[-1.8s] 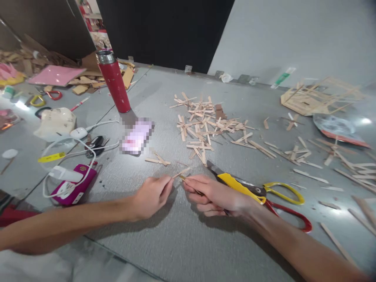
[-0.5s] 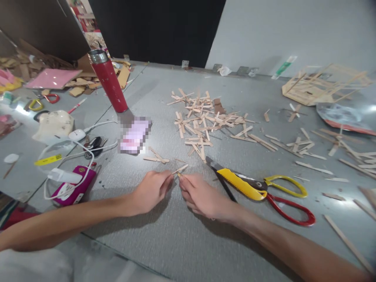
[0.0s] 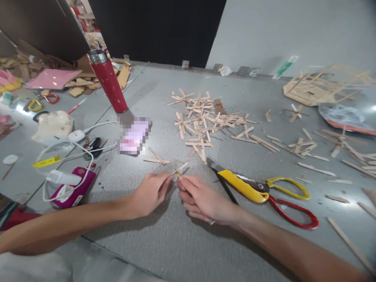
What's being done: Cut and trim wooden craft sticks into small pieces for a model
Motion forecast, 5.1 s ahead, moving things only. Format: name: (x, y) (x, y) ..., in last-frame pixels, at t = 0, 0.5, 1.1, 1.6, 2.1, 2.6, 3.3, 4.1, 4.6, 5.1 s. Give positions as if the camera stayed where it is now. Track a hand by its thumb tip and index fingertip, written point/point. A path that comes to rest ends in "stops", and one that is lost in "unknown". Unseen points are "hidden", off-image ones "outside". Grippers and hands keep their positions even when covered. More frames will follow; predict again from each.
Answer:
short wooden craft stick: (179, 169) (179, 169) (179, 169) (174, 166) stops
slim gold craft knife: (193, 197) (191, 197) (195, 181) (191, 177) (191, 181) (190, 185) (186, 195) (187, 188) (185, 194) (187, 187)
right hand: (175, 176)/(183, 190) (174, 174)/(183, 189) (182, 174)/(191, 186) (209, 190)/(194, 187) unknown

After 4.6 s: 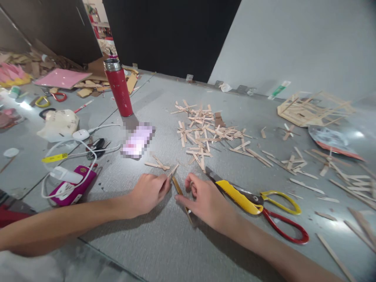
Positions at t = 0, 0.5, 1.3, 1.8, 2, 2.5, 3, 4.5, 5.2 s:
short wooden craft stick: (173, 172) (173, 172) (173, 172) (173, 172) (174, 172) (172, 172) (185, 193) (184, 192) (181, 185)
slim gold craft knife: (183, 201) (186, 193) (179, 205) (187, 189) (186, 188) (200, 191) (212, 185) (208, 184) (202, 184)
left hand: (164, 183)/(162, 191) (165, 182)/(162, 191) (164, 183)/(161, 191) (164, 184)/(162, 191) (165, 182)/(162, 191) (167, 175)/(156, 187) (176, 192)/(168, 215) (175, 191)/(177, 202) (171, 183)/(173, 192)
right hand: (180, 194)/(189, 191) (183, 194)/(188, 189) (180, 190)/(190, 197) (177, 193)/(185, 192) (183, 187)/(185, 191) (210, 195)/(197, 194) (190, 184)/(195, 207) (188, 183)/(194, 204) (188, 179)/(196, 191)

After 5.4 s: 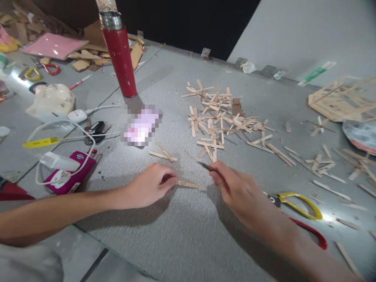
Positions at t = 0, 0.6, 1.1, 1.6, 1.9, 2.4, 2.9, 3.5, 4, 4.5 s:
short wooden craft stick: (186, 184) (190, 183) (189, 189) (195, 192) (194, 190) (193, 193) stops
slim gold craft knife: (214, 172) (213, 194) (210, 195) (213, 202) (213, 201) (211, 200) (210, 201) (207, 199) stops
left hand: (177, 180)/(173, 192) (183, 184)/(175, 189) (181, 202)/(175, 210) (187, 199)/(203, 187) (190, 202)/(204, 187) (193, 209)/(202, 183) (199, 208)/(203, 183) (199, 208)/(201, 181) stops
right hand: (211, 173)/(208, 181) (228, 199)/(201, 182) (219, 202)/(200, 183) (237, 213)/(205, 193) (235, 212)/(204, 193) (235, 210)/(203, 192) (227, 207)/(211, 197) (229, 208)/(216, 206) (232, 209)/(213, 203) (228, 208)/(212, 198)

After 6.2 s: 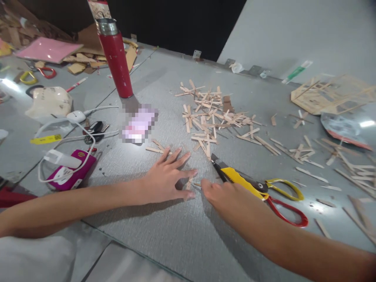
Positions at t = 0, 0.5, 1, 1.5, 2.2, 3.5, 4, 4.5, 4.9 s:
short wooden craft stick: (190, 183) (190, 183) (190, 185) (190, 184) (191, 183) (190, 185) (191, 185) (189, 181) (186, 169)
slim gold craft knife: (201, 188) (203, 185) (206, 187) (204, 188) hidden hidden hidden hidden (216, 172)
left hand: (194, 198)/(196, 173) (194, 197)/(196, 173) (196, 199)/(197, 173) (196, 200)/(197, 173) (195, 197)/(196, 173) (196, 201)/(196, 173) (196, 201)/(195, 174) (194, 201)/(194, 166) (181, 177)/(182, 178)
right hand: (217, 191)/(211, 198) (223, 192)/(212, 197) (223, 193)/(210, 194) (225, 197)/(209, 192) unknown

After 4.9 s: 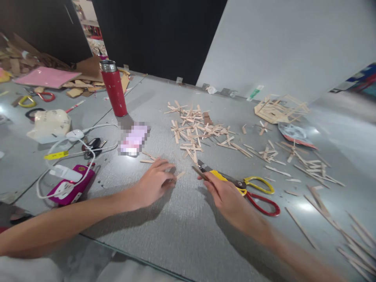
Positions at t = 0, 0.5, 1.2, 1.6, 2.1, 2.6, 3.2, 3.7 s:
slim gold craft knife: (203, 175) (205, 180) (203, 201) (194, 198) (193, 198) (194, 197) stops
left hand: (175, 183)/(175, 185) (169, 178)/(169, 182) (177, 181)/(175, 188) (176, 183)/(171, 190) stops
right hand: (207, 184)/(197, 182) (206, 187)/(203, 194) (204, 208)/(195, 192) (199, 207)/(191, 192) (199, 208)/(190, 192) (200, 208)/(193, 186) (200, 208)/(191, 187) (210, 214)/(192, 189)

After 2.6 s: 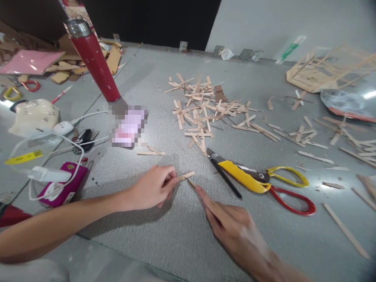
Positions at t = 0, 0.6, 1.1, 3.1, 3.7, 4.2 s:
slim gold craft knife: (200, 195) (199, 195) (197, 192) (197, 173) (193, 180) (190, 175)
right hand: (208, 208)/(198, 184) (207, 207)/(195, 184) (220, 213)/(197, 187) (212, 179)/(193, 181) (224, 199)/(191, 180) (203, 176)/(194, 180)

